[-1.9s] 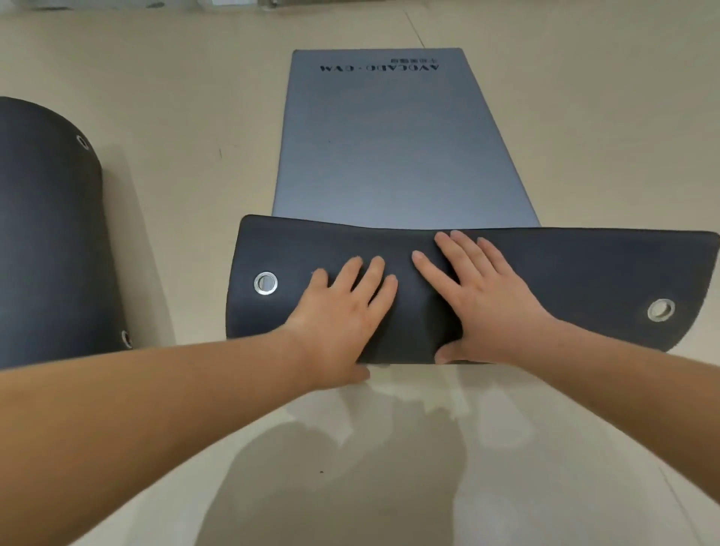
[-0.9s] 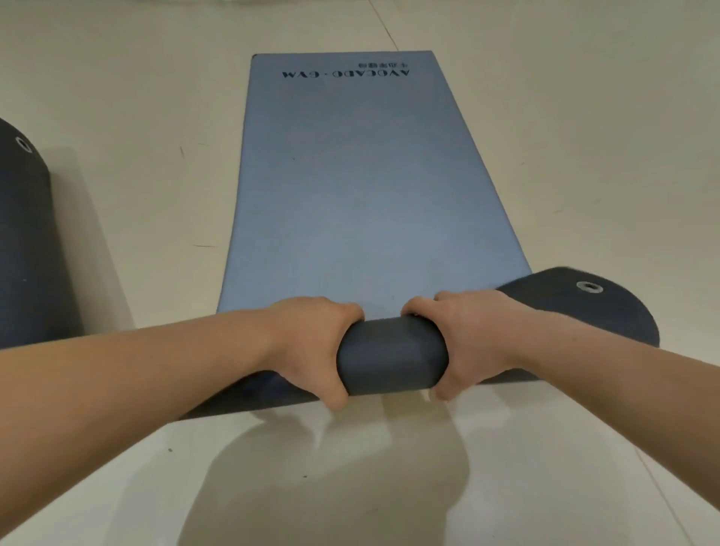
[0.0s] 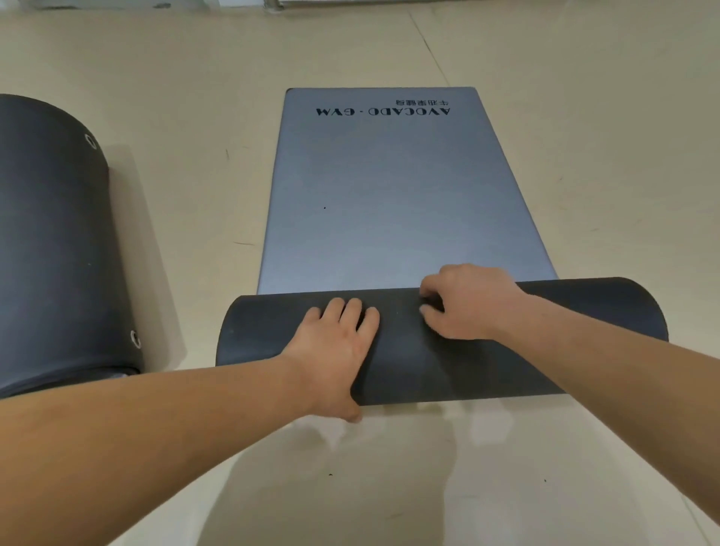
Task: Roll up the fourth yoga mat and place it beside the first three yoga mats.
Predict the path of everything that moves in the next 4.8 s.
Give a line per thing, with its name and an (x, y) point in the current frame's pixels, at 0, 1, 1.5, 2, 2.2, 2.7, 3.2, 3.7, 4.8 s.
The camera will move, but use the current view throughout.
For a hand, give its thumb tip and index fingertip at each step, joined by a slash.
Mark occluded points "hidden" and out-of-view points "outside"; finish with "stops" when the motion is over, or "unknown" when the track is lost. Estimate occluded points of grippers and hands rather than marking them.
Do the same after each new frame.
dark gray yoga mat with blue inner side: (411, 281) (420, 326) (405, 313) (409, 290) (413, 285) (439, 334) (424, 309) (415, 300) (427, 305)
left hand: (364, 411)/(374, 303) (347, 382)/(369, 326) (355, 327)/(341, 291) (346, 372)/(363, 268) (345, 349)/(357, 275) (376, 399)/(387, 333) (369, 377)/(366, 303) (351, 383)/(362, 282) (348, 328)/(336, 276)
right hand: (416, 309)/(421, 292) (472, 420)/(432, 329) (436, 396)/(403, 311) (412, 293)/(416, 252) (424, 364)/(419, 254) (481, 402)/(439, 302) (449, 387)/(417, 256) (431, 383)/(408, 259) (413, 350)/(378, 245)

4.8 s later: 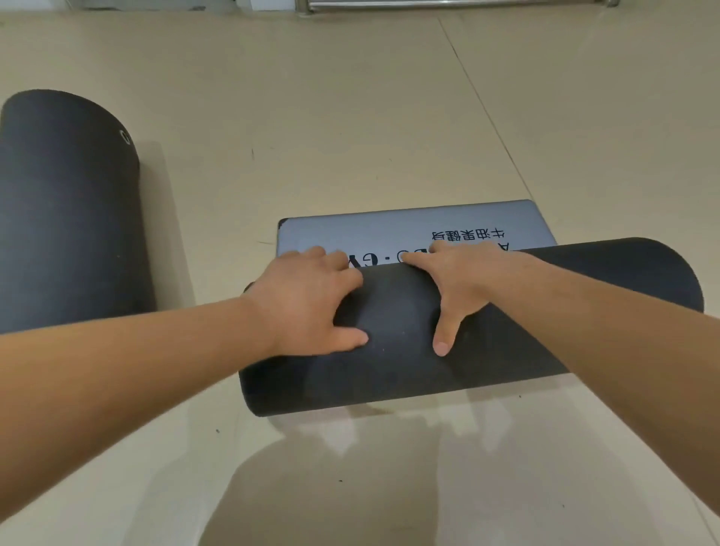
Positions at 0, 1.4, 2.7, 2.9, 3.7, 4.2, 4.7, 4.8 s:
dark gray yoga mat with blue inner side: (450, 315) (440, 271) (432, 276) (438, 275) (322, 234) (287, 244) (242, 240) (242, 240)
left hand: (369, 334)/(358, 281) (316, 342)/(322, 275) (360, 345)/(368, 252) (368, 349)/(374, 254) (296, 328)/(262, 262) (255, 340)/(223, 289) (223, 329)/(173, 274) (228, 335)/(174, 278)
right hand: (434, 361)/(402, 251) (424, 325)/(413, 220) (411, 269)/(451, 220) (422, 293)/(466, 248) (305, 285)/(326, 231) (265, 304)/(280, 242) (213, 293)/(235, 247) (227, 302)/(243, 255)

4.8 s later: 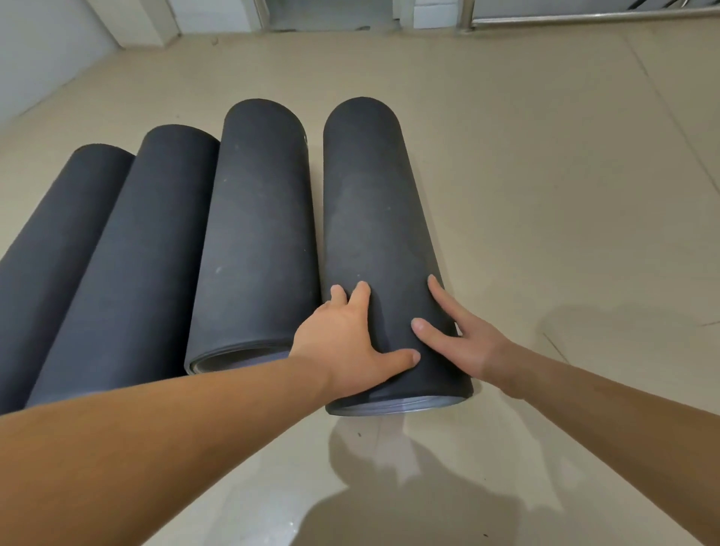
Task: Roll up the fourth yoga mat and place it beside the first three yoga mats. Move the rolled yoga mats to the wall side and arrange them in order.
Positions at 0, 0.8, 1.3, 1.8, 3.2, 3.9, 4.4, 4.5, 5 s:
dark gray yoga mat with blue inner side: (380, 248) (363, 227) (365, 230) (296, 201) stops
left hand: (419, 353)/(365, 283) (396, 321)/(344, 257) (380, 305)/(339, 264) (387, 220)/(377, 211) unknown
right hand: (415, 317)/(428, 272) (404, 298)/(406, 260) (404, 295)/(418, 259) (465, 243)/(471, 248) unknown

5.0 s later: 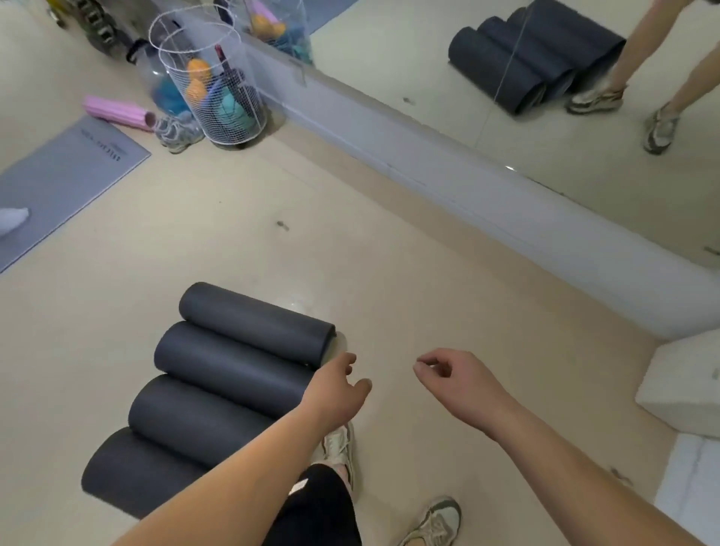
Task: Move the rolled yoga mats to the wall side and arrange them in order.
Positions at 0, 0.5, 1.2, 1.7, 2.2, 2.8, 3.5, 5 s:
dark gray rolled yoga mat: (259, 322) (261, 319) (273, 302) (285, 291) (404, 300) (421, 346) (447, 339) (444, 350)
left hand: (368, 377)/(351, 350) (302, 332)/(283, 336) (303, 313)/(281, 321) (315, 310)/(294, 314) (368, 339)/(371, 301) (354, 339)/(340, 309) (352, 329)/(356, 318) (371, 345)/(375, 321)
right hand: (417, 364)/(413, 368) (346, 326)/(345, 320) (314, 317)/(316, 295) (323, 318)/(329, 298) (357, 351)/(364, 355) (382, 349)/(379, 310) (426, 358)/(401, 328) (411, 365)/(409, 325)

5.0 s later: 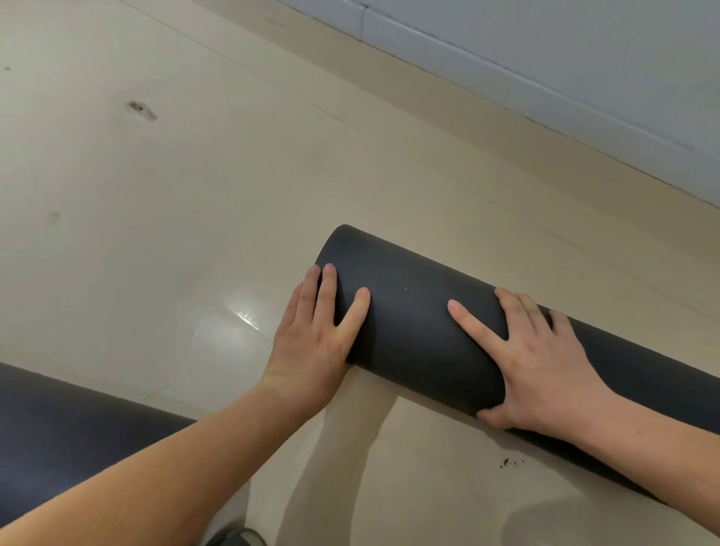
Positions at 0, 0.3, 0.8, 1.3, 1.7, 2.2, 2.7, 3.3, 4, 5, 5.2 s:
dark gray rolled yoga mat: (518, 360) (609, 304) (650, 294) outside outside outside outside outside outside hidden hidden
dark gray rolled yoga mat: (62, 433) hidden hidden hidden hidden hidden hidden hidden hidden outside outside
left hand: (341, 359)/(351, 292) (443, 295)/(456, 229) (461, 291)/(495, 225) (550, 304)/(621, 226) (669, 289)/outside (714, 333)/(706, 252) (716, 273)/outside (703, 256)/(695, 202) (481, 263)/(466, 201) outside outside
right hand: (467, 417)/(459, 293) (547, 357)/(547, 244) (605, 375)/(614, 263) (652, 352)/(681, 266) outside outside outside outside (522, 203)/(521, 199) (10, 527)/(58, 389) (37, 442)/(62, 342)

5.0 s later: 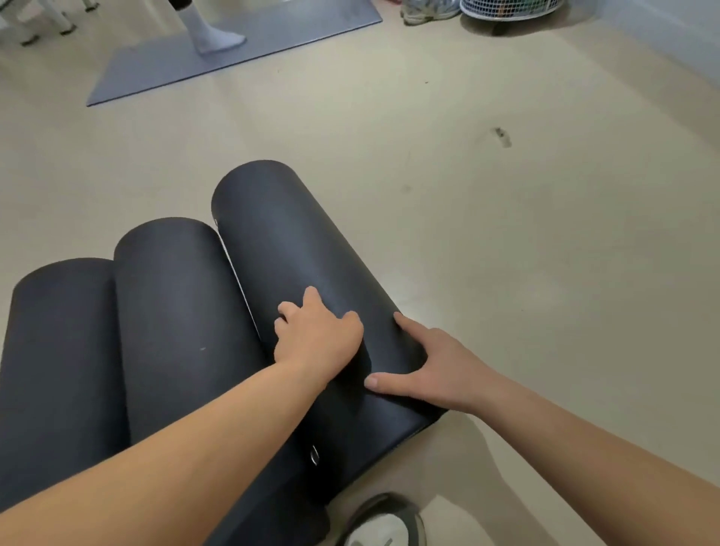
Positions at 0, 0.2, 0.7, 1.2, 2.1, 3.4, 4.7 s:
dark gray rolled yoga mat: (315, 298) (344, 288) (389, 255) (575, 269) (644, 312) (682, 391) outside
left hand: (346, 313)/(317, 296) (365, 294)/(327, 254) (441, 296)/(360, 264) (588, 340)/(533, 288) (499, 390)/(519, 380) (451, 336)/(427, 271) (592, 272)/(583, 196)
right hand: (368, 381)/(395, 309) (401, 341)/(423, 283) (454, 352)/(467, 278) (581, 392)/(646, 297) (565, 401)/(559, 266) (560, 395)/(577, 287) outside

